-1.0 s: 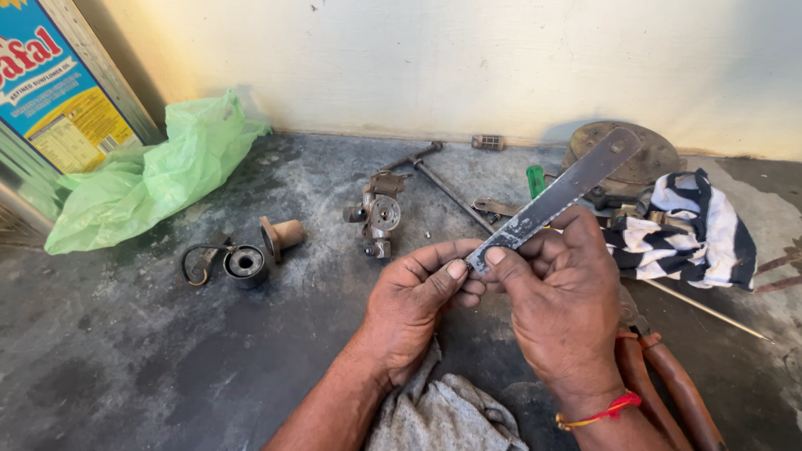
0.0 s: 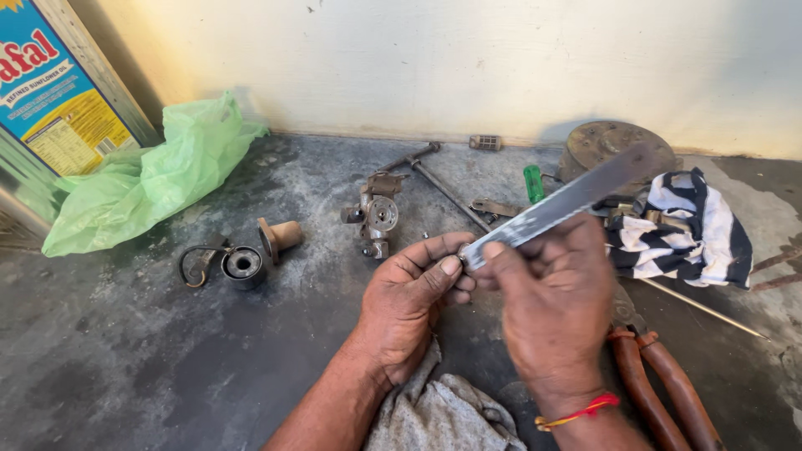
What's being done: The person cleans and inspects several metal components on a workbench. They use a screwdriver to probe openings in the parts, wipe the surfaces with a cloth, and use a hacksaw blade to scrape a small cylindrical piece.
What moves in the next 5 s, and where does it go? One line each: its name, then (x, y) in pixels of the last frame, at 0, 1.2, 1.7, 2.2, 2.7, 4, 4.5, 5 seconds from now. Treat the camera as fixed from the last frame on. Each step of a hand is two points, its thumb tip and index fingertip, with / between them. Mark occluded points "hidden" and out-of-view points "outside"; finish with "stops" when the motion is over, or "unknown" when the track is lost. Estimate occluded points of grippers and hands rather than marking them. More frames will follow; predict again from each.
hacksaw blade: (564, 203) (552, 196) (544, 200) (551, 197) (542, 196) (542, 192) (529, 197) (551, 191)
left hand: (457, 258)/(472, 239) (457, 263)/(470, 241) (465, 267)/(475, 246) (463, 269)/(476, 244) (467, 273)/(481, 246) (473, 282)/(474, 252) stops
right hand: (497, 242)/(529, 214) (490, 249)/(513, 226) (497, 245)/(516, 219) (492, 244)/(516, 221) (491, 245)/(512, 220) (493, 245)/(510, 225) (483, 254)/(495, 238) (490, 243)/(506, 227)

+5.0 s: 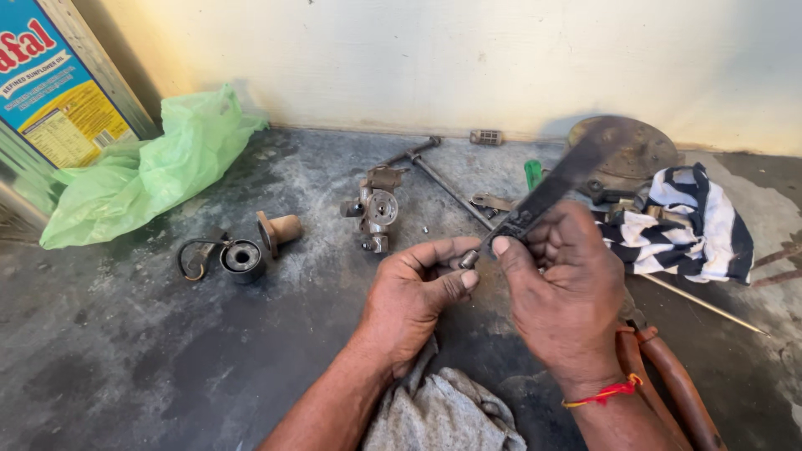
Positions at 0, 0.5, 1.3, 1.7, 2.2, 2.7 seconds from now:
hacksaw blade: (555, 187) (538, 189) (542, 194) (555, 195) (544, 194) (557, 198)

